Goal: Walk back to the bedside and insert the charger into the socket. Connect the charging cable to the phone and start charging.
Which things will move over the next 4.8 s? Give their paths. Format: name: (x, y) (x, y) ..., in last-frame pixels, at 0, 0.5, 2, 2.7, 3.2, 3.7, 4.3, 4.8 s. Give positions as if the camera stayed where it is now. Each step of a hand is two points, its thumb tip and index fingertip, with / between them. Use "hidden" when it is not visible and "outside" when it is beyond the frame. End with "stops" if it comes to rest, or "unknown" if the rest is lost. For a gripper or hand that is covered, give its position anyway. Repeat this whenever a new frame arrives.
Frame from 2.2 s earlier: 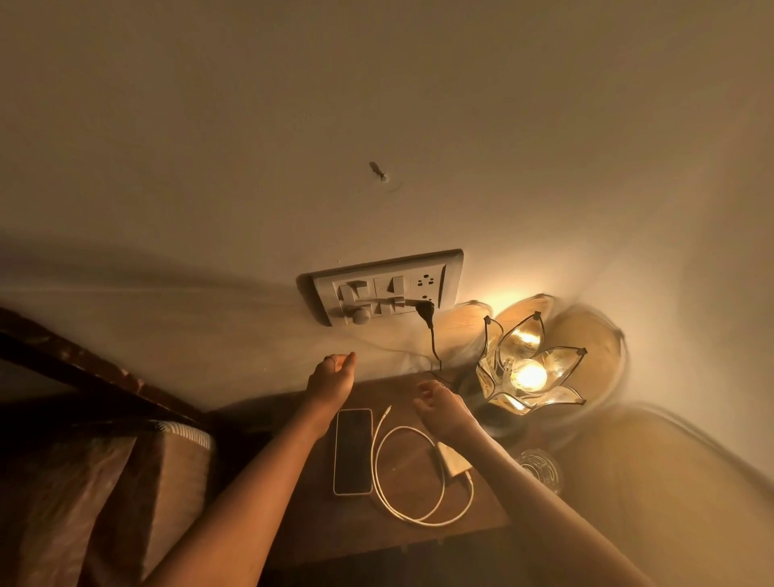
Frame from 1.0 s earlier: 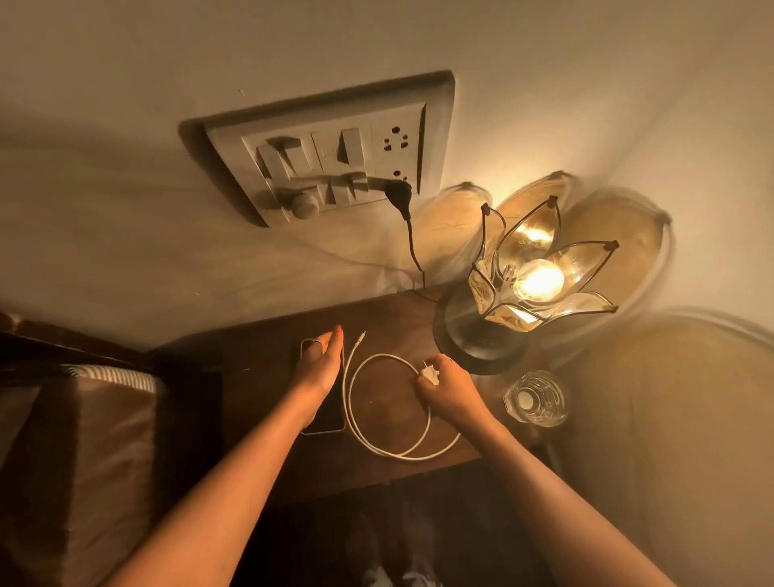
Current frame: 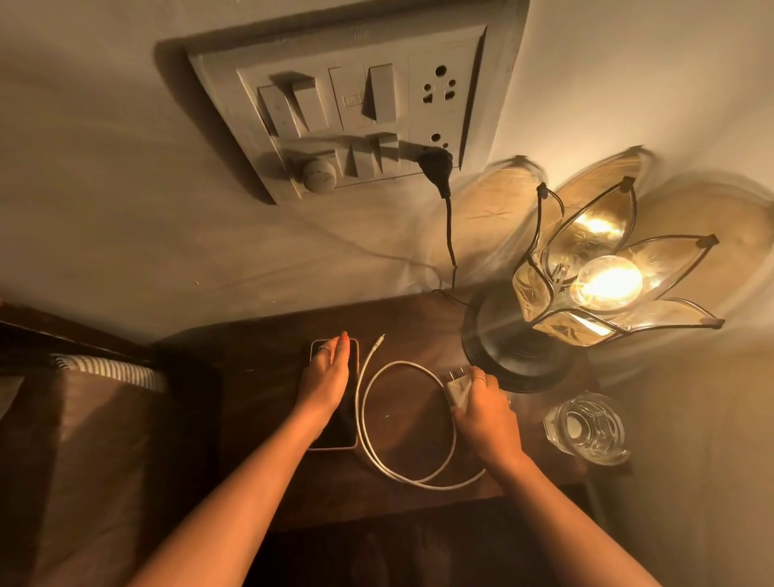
white charger adapter: (460, 391) (451, 387) (449, 147) (455, 112) (454, 107) (447, 108) (454, 124) (454, 124)
white charging cable: (414, 483) (414, 483) (456, 407) (461, 400) (460, 393) (457, 405) stops
left hand: (343, 334)/(347, 340) (329, 325)/(328, 323) (283, 239)/(285, 242) (280, 223)/(285, 230) (272, 212)/(276, 223) (275, 258)/(280, 269) (261, 251)/(268, 264) unknown
right hand: (459, 406)/(471, 371) (452, 406)/(458, 363) (412, 174)/(463, 132) (414, 131)/(478, 103) (412, 125)/(479, 90) (394, 137)/(484, 89) (353, 145)/(344, 163) unknown

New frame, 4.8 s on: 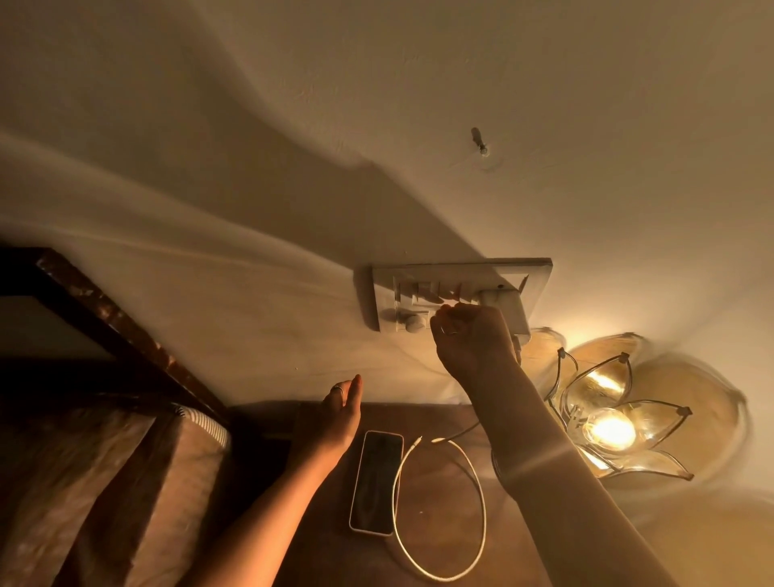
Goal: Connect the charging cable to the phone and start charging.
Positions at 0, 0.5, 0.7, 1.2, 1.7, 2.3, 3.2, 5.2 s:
white charging cable: (485, 514) (485, 514) (485, 514) (487, 522) (492, 531) (468, 510) (443, 520) (450, 528)
smartphone: (377, 482) (377, 482) (377, 482) (378, 479) (380, 495) (331, 461) (355, 465) (373, 495)

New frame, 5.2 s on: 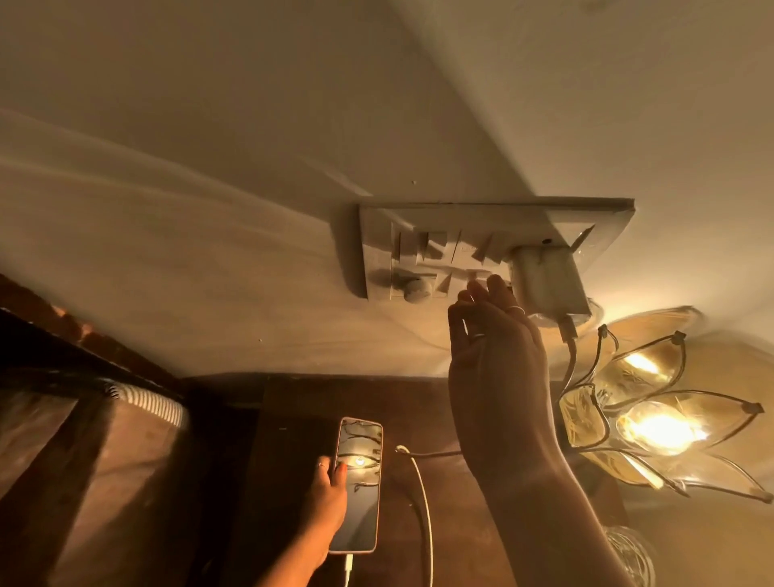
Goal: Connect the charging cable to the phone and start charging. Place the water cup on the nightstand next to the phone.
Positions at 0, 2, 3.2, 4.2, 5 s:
clear drinking glass: (629, 557) hidden (630, 570) outside (277, 440)
left hand: (340, 463)/(332, 461) (340, 380)/(338, 391) (515, 544)/(501, 507) (355, 524)/(350, 490) (245, 478)/(241, 440)
right hand: (458, 305)/(465, 270) (461, 297)/(460, 289) (591, 573)/(629, 519) outside/(444, 522) (282, 467)/(286, 403)

